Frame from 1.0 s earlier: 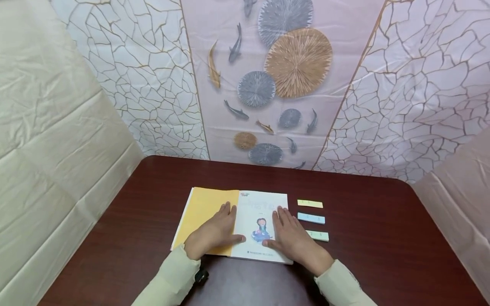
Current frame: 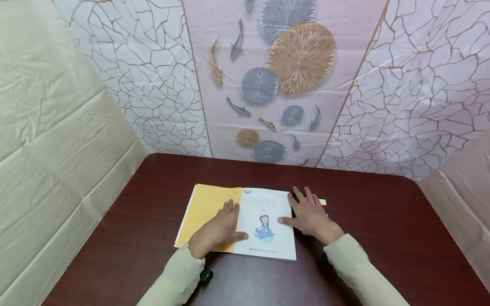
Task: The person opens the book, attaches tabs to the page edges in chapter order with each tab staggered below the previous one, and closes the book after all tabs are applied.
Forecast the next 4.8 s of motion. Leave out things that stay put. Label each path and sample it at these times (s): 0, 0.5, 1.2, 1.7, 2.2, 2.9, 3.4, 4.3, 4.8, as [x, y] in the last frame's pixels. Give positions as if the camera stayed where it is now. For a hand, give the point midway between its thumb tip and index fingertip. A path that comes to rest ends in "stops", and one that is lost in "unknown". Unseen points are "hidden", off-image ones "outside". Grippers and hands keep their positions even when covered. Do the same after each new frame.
right hand: [288, 206] [287, 206] [288, 201] [274, 204] [264, 212] [261, 213] [241, 224] stops

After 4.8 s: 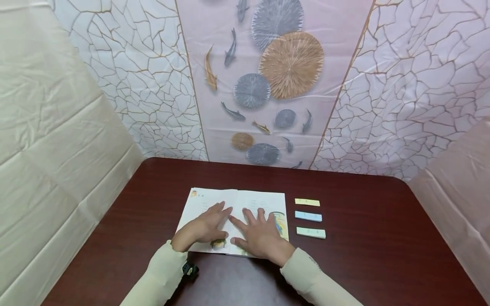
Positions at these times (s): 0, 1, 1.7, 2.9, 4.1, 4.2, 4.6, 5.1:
left hand: [235, 220] [235, 221] [235, 221] [242, 217] [194, 212] [194, 206] [220, 212] [233, 218]
right hand: [235, 226] [275, 210] [283, 193] [251, 204] [236, 230] stops

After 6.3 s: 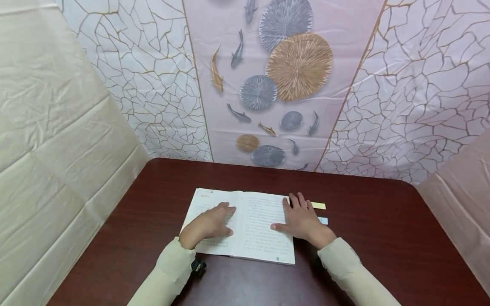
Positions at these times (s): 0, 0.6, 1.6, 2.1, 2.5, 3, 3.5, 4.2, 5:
left hand: [240, 219] [240, 219] [241, 219] [243, 223] [245, 215] [219, 210] [204, 208] [217, 202] [238, 222]
right hand: [282, 212] [282, 206] [260, 209] [257, 209] [253, 213] [244, 217] [241, 226] stops

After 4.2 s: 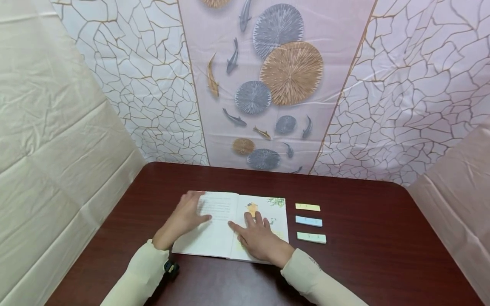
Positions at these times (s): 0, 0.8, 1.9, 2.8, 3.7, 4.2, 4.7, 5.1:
left hand: [213, 204] [234, 224] [235, 224] [235, 224] [236, 225] [236, 219] [200, 198] [194, 217]
right hand: [238, 228] [240, 229] [279, 212] [284, 203] [257, 209] [241, 220] [229, 228] [233, 228]

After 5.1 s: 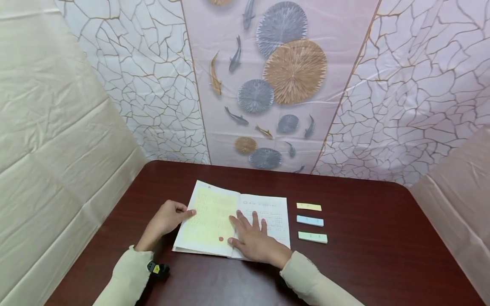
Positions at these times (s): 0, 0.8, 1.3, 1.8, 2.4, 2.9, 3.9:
left hand: [196, 216] [227, 219] [236, 221] stops
right hand: [234, 227] [235, 231] [242, 227] [279, 210] [280, 213] [278, 215] [280, 197]

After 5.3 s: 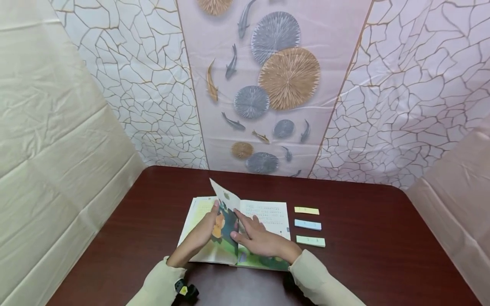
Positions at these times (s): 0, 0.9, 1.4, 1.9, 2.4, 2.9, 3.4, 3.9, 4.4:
left hand: [230, 208] [196, 223] [211, 221] [230, 227] [231, 228] [232, 231] stops
right hand: [238, 219] [234, 231] [234, 232] [235, 232] [235, 231] [254, 220] [282, 222] [279, 224] [287, 223]

